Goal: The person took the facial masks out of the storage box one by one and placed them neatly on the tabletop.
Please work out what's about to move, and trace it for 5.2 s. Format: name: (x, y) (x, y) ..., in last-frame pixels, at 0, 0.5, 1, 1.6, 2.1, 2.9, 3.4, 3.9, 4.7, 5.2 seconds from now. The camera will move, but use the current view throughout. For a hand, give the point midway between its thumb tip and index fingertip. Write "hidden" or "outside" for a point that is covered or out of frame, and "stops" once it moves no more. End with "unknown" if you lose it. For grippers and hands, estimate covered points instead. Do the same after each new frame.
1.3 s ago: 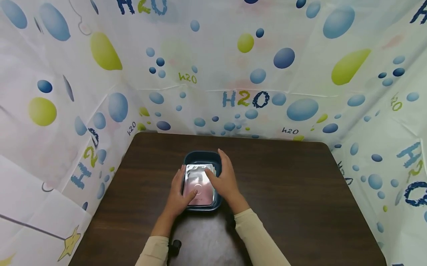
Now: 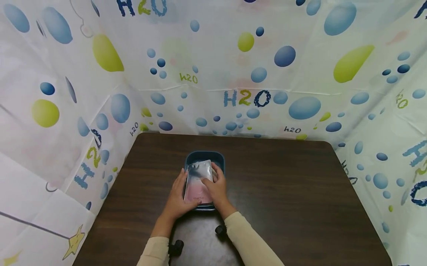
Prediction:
pink and silver facial mask packet: (199, 182) (198, 180) (199, 179) (200, 176) (206, 168) (219, 153) (231, 149) (238, 148) (242, 153) (240, 157)
right hand: (202, 170) (198, 172) (199, 171) (200, 170) (206, 163) (220, 149) (234, 145) (242, 144) (244, 148) (242, 153)

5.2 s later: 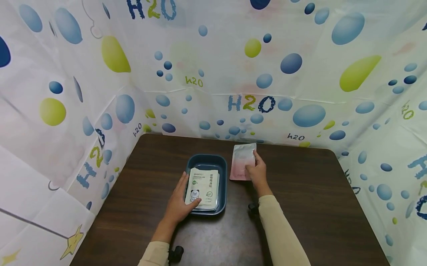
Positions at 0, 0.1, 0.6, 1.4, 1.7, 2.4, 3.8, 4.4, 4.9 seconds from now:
right hand: (245, 158) (245, 159) (242, 161) (238, 168) (238, 168) (238, 168) (247, 153) (243, 146) (233, 146)

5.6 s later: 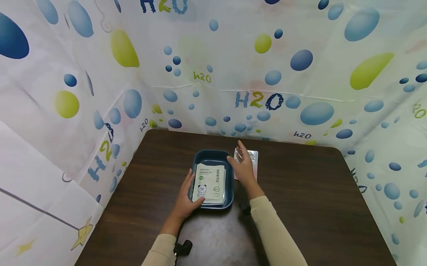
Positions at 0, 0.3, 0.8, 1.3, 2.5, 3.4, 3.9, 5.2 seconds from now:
pale green facial mask packet with cartoon bear: (209, 184) (209, 184) (209, 184) (208, 183) (208, 180) (208, 177) (213, 172) (221, 155)
right hand: (228, 148) (221, 154) (213, 162) (212, 167) (208, 170) (209, 167) (213, 163) (223, 148)

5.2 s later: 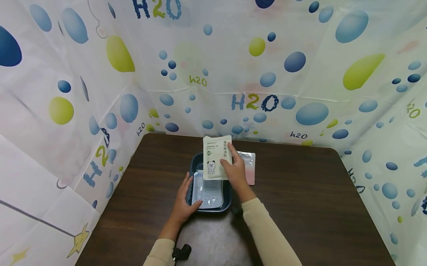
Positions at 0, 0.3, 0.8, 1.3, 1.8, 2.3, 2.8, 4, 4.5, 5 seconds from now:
pale green facial mask packet with cartoon bear: (218, 157) (219, 155) (223, 151) (227, 150) (235, 148) (242, 147) (248, 150) (262, 150) (265, 155) (268, 159)
right hand: (220, 150) (222, 147) (226, 144) (231, 142) (239, 141) (246, 140) (252, 142) (266, 146) (270, 151) (273, 156)

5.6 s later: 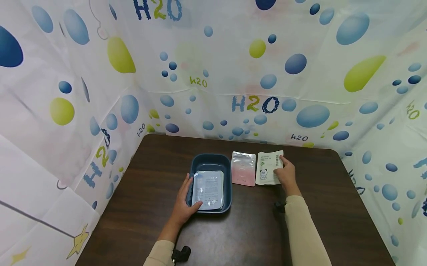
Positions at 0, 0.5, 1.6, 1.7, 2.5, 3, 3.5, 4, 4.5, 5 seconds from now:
right hand: (273, 163) (275, 167) (266, 171) (266, 171) (267, 169) (274, 163) (275, 157) (273, 151) (267, 146) (258, 143)

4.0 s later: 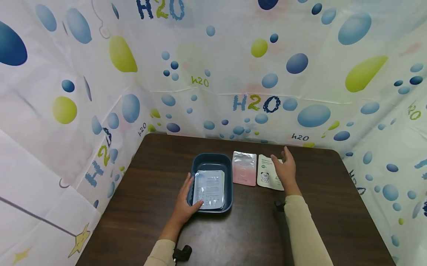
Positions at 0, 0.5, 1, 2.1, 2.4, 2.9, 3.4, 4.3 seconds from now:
right hand: (275, 151) (268, 145) (259, 143) (227, 152) (220, 156) (213, 164) (209, 169) (207, 173)

